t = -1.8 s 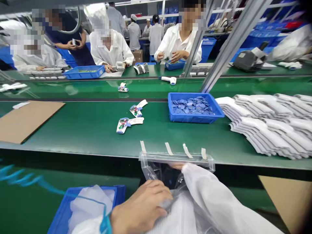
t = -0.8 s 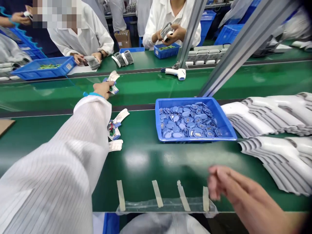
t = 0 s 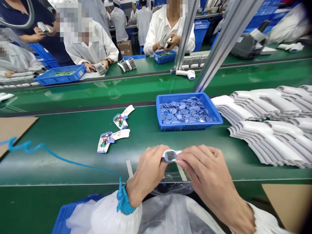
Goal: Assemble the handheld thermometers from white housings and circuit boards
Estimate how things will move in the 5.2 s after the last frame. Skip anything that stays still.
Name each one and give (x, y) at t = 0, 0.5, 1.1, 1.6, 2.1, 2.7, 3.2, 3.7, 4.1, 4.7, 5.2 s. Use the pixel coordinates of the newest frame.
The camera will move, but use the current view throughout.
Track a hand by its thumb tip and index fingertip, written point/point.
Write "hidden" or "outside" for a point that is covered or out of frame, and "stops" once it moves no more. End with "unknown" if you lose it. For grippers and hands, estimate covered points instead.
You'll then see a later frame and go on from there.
thermometer half with circuit board: (171, 156) (169, 150) (169, 151) (166, 152) (169, 150) (162, 153) (160, 147) (147, 141) (149, 135) (158, 140) (159, 146)
white housing shell: hidden hidden (273, 141) (193, 150) (169, 153) (161, 154) (158, 150) (148, 141) (148, 135) (158, 141) (159, 146)
small blue cap: hidden hidden hidden hidden hidden hidden hidden hidden (171, 125) (169, 134) (167, 136)
left hand: (170, 157)/(170, 156) (163, 150)/(168, 149) (169, 146)/(168, 146) (166, 141)/(171, 149) (172, 155)/(171, 150) (167, 159)/(167, 154) (158, 156)/(153, 153) (145, 147)/(143, 141) (154, 139)/(152, 137) (162, 143)/(162, 144) (163, 142)/(163, 147)
right hand: (184, 157)/(179, 163) (177, 148)/(176, 156) (259, 142)/(270, 141) (209, 156)/(212, 145) (174, 152)/(172, 148) (162, 132)/(169, 148) (160, 120)/(163, 131) (165, 116)/(165, 113) (171, 122)/(167, 121) (168, 138)/(163, 135) (171, 137)/(164, 134)

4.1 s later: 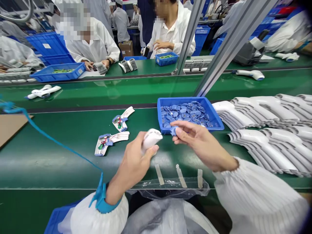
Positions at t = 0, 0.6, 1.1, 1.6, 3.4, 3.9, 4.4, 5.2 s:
thermometer half with circuit board: (150, 140) (162, 147) (163, 154) (165, 156) (224, 96) stops
thermometer half with circuit board: hidden hidden hidden hidden hidden (88, 88) (147, 143) (159, 152)
white housing shell: (150, 141) (162, 148) (163, 154) (166, 157) (224, 96) stops
small blue cap: (174, 131) (171, 139) (169, 141) hidden hidden hidden hidden hidden
left hand: (155, 144)/(153, 142) (163, 149)/(163, 149) (165, 148)/(164, 152) (160, 147)/(157, 154) unknown
right hand: (174, 128)/(169, 125) (171, 145)/(165, 141) (173, 143)/(166, 139) (175, 154)/(170, 151) unknown

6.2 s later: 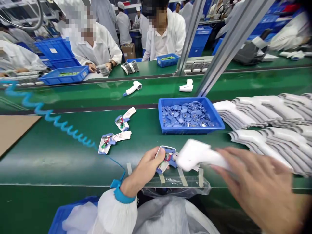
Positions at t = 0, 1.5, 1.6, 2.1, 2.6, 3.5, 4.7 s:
thermometer half with circuit board: (169, 159) (178, 168) (181, 167) (179, 164) (151, 146) (164, 147) (161, 164)
white housing shell: (202, 156) (178, 168) (181, 167) (179, 165) (152, 147) (164, 149) (161, 165)
left hand: (167, 147)/(169, 161) (183, 177)/(182, 167) (183, 176)/(181, 165) (181, 170)/(177, 161) (151, 153)/(149, 147) (170, 153)/(166, 153) (151, 136)/(151, 151)
right hand: (211, 167)/(212, 154) (182, 148)/(187, 168) (182, 148)/(187, 169) (177, 132)/(185, 150) (166, 115)/(167, 113) (171, 149)/(165, 141) (160, 164)/(163, 171)

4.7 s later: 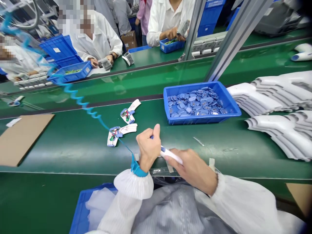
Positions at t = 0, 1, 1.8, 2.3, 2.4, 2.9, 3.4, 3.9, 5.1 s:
thermometer half with circuit board: (167, 153) outside outside outside outside outside outside outside hidden
thermometer half with circuit board: (130, 112) (128, 114) (172, 142) (171, 146) (175, 146) (170, 144) (179, 146) (179, 151) (174, 154)
white housing shell: (168, 155) outside outside outside outside outside outside outside hidden
white housing shell: hidden hidden hidden hidden hidden (290, 123) (267, 129) (179, 153) (174, 153)
left hand: (156, 127)/(157, 142) (112, 109)/(109, 111) (167, 144)/(168, 143) (171, 144)/(169, 149) (173, 144)/(171, 149) (167, 141)/(166, 144) (177, 141)/(177, 145) (182, 153)/(178, 151) (185, 161)/(178, 153)
right hand: (167, 154)/(170, 161) (135, 113)/(136, 108) (190, 141)/(190, 146) (261, 137)/(265, 135) (297, 125)/(298, 128) (216, 140)/(216, 137) (250, 145)/(266, 134) (182, 155)/(181, 141) (172, 129)/(181, 147)

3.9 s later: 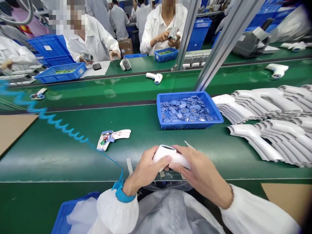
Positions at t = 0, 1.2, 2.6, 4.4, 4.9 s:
thermometer half with circuit board: (170, 155) (164, 159) (155, 144) (162, 155) (134, 82)
thermometer half with circuit board: (39, 94) (39, 94) (39, 94) (39, 94) (105, 85)
white housing shell: (170, 158) (165, 158) (156, 144) (162, 155) (134, 82)
small blue cap: hidden hidden (165, 133) (180, 153) hidden
left hand: (173, 157)/(169, 156) (176, 165)/(169, 158) (163, 142)/(161, 142) (148, 134)/(142, 143) (117, 89)/(113, 89)
right hand: (173, 159)/(173, 146) (164, 134)/(172, 152) (167, 134)/(164, 133) (166, 153)/(164, 152) unknown

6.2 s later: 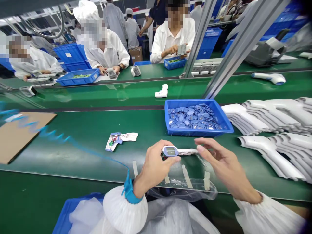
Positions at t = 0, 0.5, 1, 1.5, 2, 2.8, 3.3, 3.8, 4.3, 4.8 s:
thermometer half with circuit board: (175, 151) (162, 139) (158, 142) (169, 148) (174, 153) (171, 156) (161, 173) (160, 173) (157, 150) (151, 141)
white housing shell: (263, 146) (263, 146) (263, 146) (259, 142) (228, 149) (175, 162) (170, 172) (170, 168) (159, 153) (154, 148)
clear film strip: hidden (194, 143) (194, 152) stops
left hand: (179, 157)/(175, 151) (162, 144)/(160, 140) (155, 146)/(150, 144) (163, 151)/(160, 151) (174, 150)/(174, 156) (180, 166)/(173, 161) (178, 176)/(178, 170) (182, 175)/(177, 166) (154, 158)/(156, 148) (158, 144)/(157, 148)
right hand: (194, 148)/(192, 142) (197, 142)/(198, 151) (216, 131)/(216, 146) (252, 144)/(259, 148) unknown

